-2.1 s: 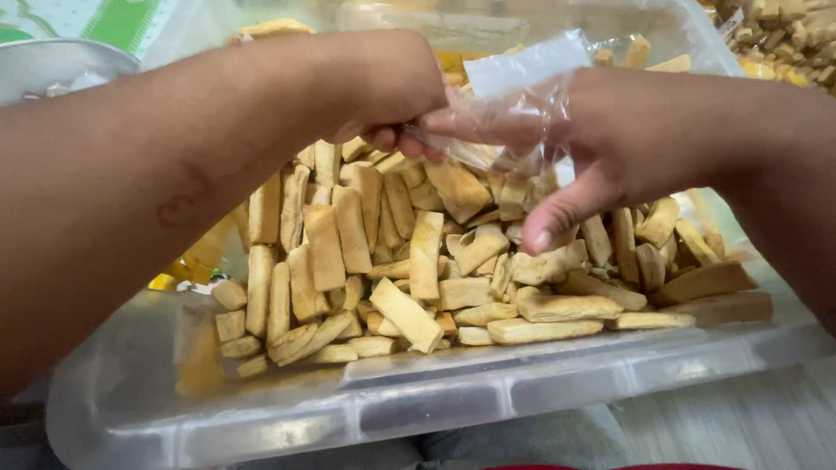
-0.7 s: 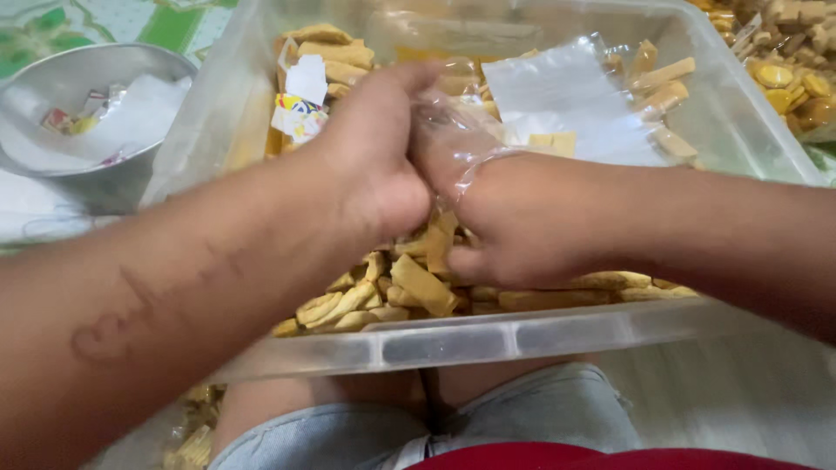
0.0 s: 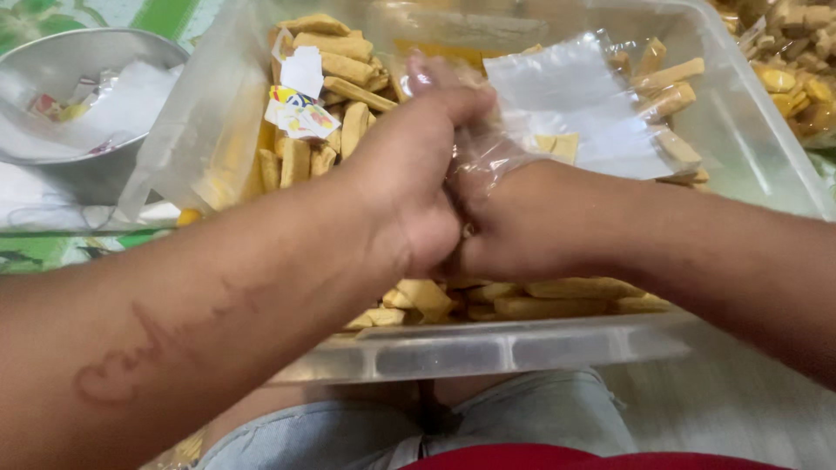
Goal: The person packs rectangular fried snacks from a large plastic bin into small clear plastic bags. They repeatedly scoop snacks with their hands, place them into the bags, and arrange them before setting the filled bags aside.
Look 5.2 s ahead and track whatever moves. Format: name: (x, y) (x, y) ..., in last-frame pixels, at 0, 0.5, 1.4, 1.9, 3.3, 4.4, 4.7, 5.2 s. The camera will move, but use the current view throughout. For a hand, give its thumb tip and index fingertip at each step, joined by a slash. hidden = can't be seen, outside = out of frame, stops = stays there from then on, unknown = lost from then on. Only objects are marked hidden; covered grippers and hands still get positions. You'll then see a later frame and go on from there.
small clear plastic bag: (470, 131) (440, 133) (367, 111) (376, 109) (430, 76) (405, 72) (417, 78) (398, 78)
bunch of rectangular fried snacks: hidden hidden hidden (452, 224) (436, 76) (397, 104) (403, 93) (389, 90)
rectangular fried snack pieces: hidden hidden hidden hidden hidden (558, 167) (549, 155) (542, 145)
left hand: (470, 96)/(486, 112) (417, 74)/(434, 84) (333, 43)/(352, 35) (344, 52)/(357, 41) (388, 42)/(409, 41) (324, 42)/(359, 57) (375, 32)/(390, 19) (330, 12)/(371, 15)
right hand: (439, 262)/(425, 199) (446, 243)/(414, 193) (446, 195)/(420, 187) (470, 232)/(436, 216) (433, 117)/(446, 70) (505, 44)/(494, 49) (446, 97)/(440, 89) (563, 150)/(568, 132)

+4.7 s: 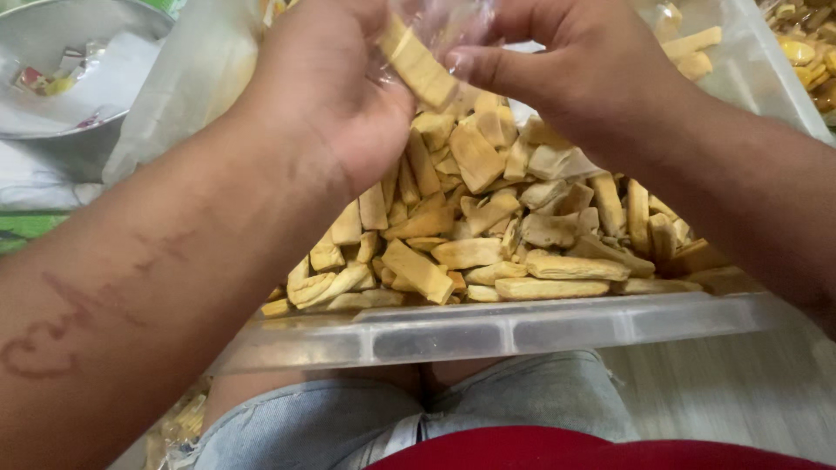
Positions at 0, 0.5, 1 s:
small clear plastic bag: (434, 46) (412, 48) (412, 48)
bunch of rectangular fried snacks: (418, 63) (403, 60) (387, 55)
rectangular fried snack pieces: (570, 135) (561, 125) (493, 129)
right hand: (465, 67)/(458, 58) (582, 131)/(589, 111) (508, 143)/(503, 124)

